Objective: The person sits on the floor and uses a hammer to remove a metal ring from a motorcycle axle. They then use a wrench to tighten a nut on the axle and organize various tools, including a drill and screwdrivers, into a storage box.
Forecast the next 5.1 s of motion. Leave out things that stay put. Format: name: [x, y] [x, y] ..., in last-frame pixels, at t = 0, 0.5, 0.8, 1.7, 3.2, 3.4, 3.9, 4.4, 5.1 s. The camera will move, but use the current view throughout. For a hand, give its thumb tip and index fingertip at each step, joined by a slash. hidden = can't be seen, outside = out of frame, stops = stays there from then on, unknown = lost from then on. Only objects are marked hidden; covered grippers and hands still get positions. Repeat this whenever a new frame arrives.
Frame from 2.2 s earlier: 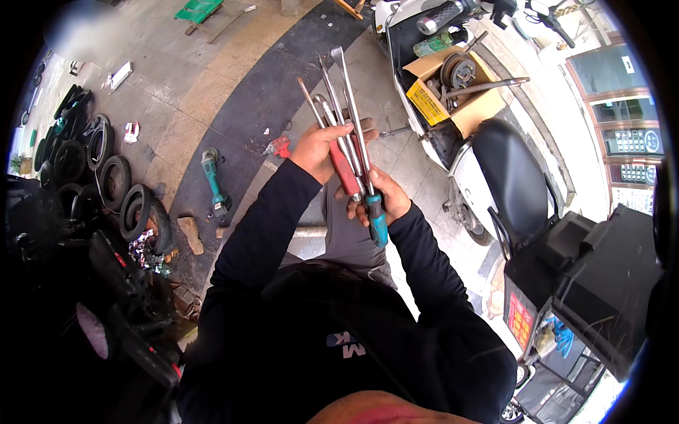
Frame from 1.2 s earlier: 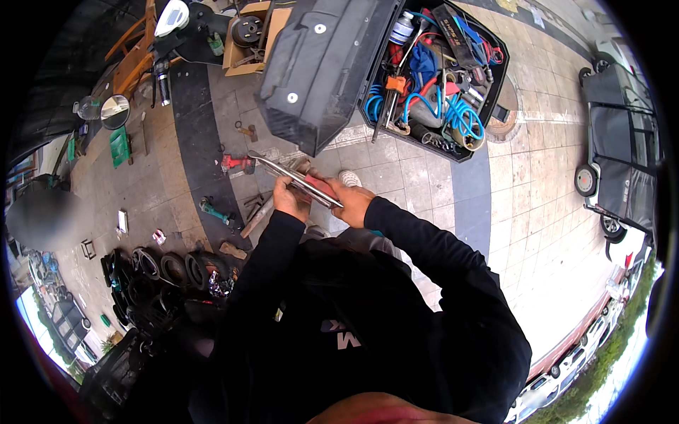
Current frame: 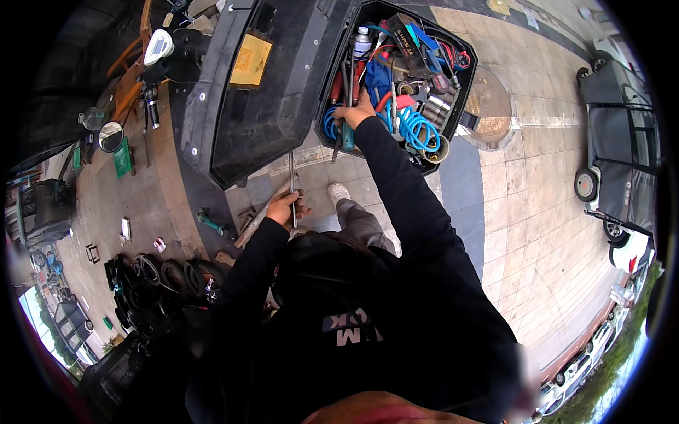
long teal-handled screwdriver: [348, 111] [365, 111] [422, 73] [364, 33] stops
steel tire lever: [293, 189] [292, 188] [287, 190] [302, 203] [317, 155] [326, 137] [333, 138] [326, 156] [401, 78]
small black and blue carton: [415, 45] [415, 45] [415, 45] [415, 45] [414, 40] [406, 34] [464, 104] [452, 100] [468, 86]
left hand: [296, 193]/[302, 194] [293, 194]/[297, 195] [289, 212]/[289, 212] [314, 223]/[314, 221] [325, 181]/[323, 177] [336, 160]/[334, 155] [339, 167]/[337, 163] [331, 187]/[329, 181] [400, 108]/[382, 97]
right hand: [337, 110]/[351, 89] [357, 119]/[363, 97] [465, 66]/[439, 59] [353, 112]/[342, 115] [412, 49]/[429, 40] [405, 56]/[420, 34] [460, 125]/[472, 103] [449, 122]/[461, 102] [452, 99]/[475, 88]

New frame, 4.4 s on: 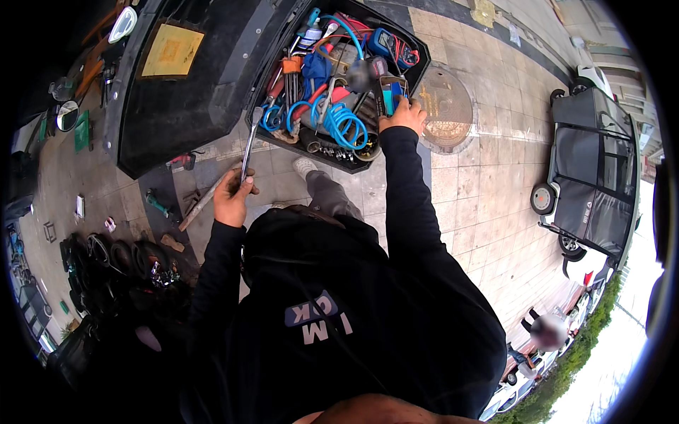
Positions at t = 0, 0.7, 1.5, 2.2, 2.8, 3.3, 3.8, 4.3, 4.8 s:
steel tire lever: [249, 146] [338, 71] [294, 51] [303, 48] [284, 51] [297, 56] [281, 70] hidden hidden
small black and blue carton: [392, 98] [411, 84] [381, 87] [385, 98] [385, 98] [385, 98] [385, 98] hidden hidden
tire inflator with round pressure gauge: [376, 68] [376, 68] [376, 68] [379, 40] [352, 76] [348, 72] [326, 91] hidden hidden
left hand: [250, 178]/[250, 171] [332, 101]/[315, 89] [293, 71]/[283, 70] [301, 65]/[291, 61] [282, 70]/[280, 67] [292, 82]/[289, 74] [271, 112]/[265, 101] [191, 251]/[190, 249] [171, 225]/[173, 232]
right hand: [387, 120]/[403, 100] [393, 96]/[421, 87] [365, 101]/[394, 88] [370, 67]/[381, 38] [351, 94]/[354, 61] [341, 78]/[345, 47] [310, 35]/[312, 21] [205, 209]/[199, 200] [163, 166]/[162, 163]

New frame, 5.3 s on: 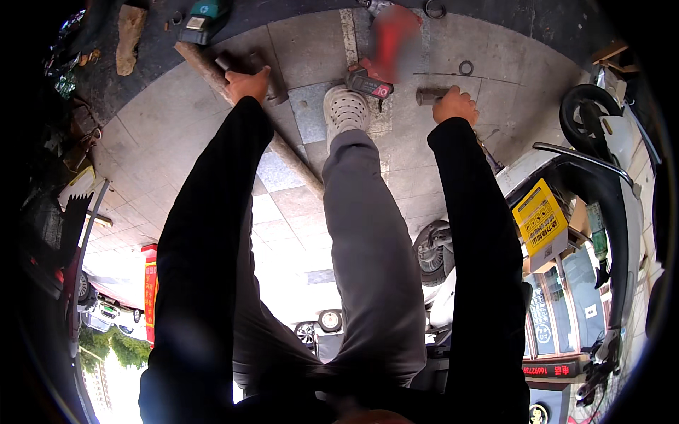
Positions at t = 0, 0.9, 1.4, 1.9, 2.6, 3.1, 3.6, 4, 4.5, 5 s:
wooden-handled hammer: [437, 96] [397, 71] [391, 68] [291, 114] [243, 130] [235, 128] [364, 90] [422, 58] [412, 58] [387, 63]
teal cordless angle grinder: [206, 13] outside [241, 4] [199, 88] [150, 238] [161, 224] [206, 202] [236, 190] [237, 189] [216, 201]
long rusty metal pipe: [260, 127] [260, 127] [260, 127] [260, 127] [202, 125] [209, 147] [331, 114] [387, 71] [381, 86] [347, 105]
short flanged metal tube: [269, 81] [225, 2] [238, 35] [207, 109] [158, 264] [172, 261] [216, 242] [246, 229] [248, 225] [227, 243]
short dark metal tube: [233, 68] outside [258, 1] [202, 65] [142, 249] [155, 240] [195, 217] [224, 201] [226, 199] [203, 212]
red cordless impact wrench: [384, 48] [384, 48] [384, 48] [384, 48] [384, 48] [384, 48] [384, 48] [384, 48] [374, 53] [342, 60]
left hand: [267, 68]/[226, 73] outside [258, 19]/[254, 4] [210, 88]/[215, 68] [145, 266]/[144, 236] [159, 261]/[157, 224] [198, 239]/[195, 200] [228, 224]/[227, 187] [231, 221]/[227, 185] [209, 239]/[207, 196]
right hand: [443, 100]/[456, 94] [390, 47]/[398, 44] [374, 53]/[373, 53] [285, 143]/[296, 135] [239, 162]/[249, 146] [224, 161]/[229, 143] [341, 98]/[332, 82] [408, 49]/[405, 42] [396, 52]/[394, 48] [374, 53]/[367, 46]

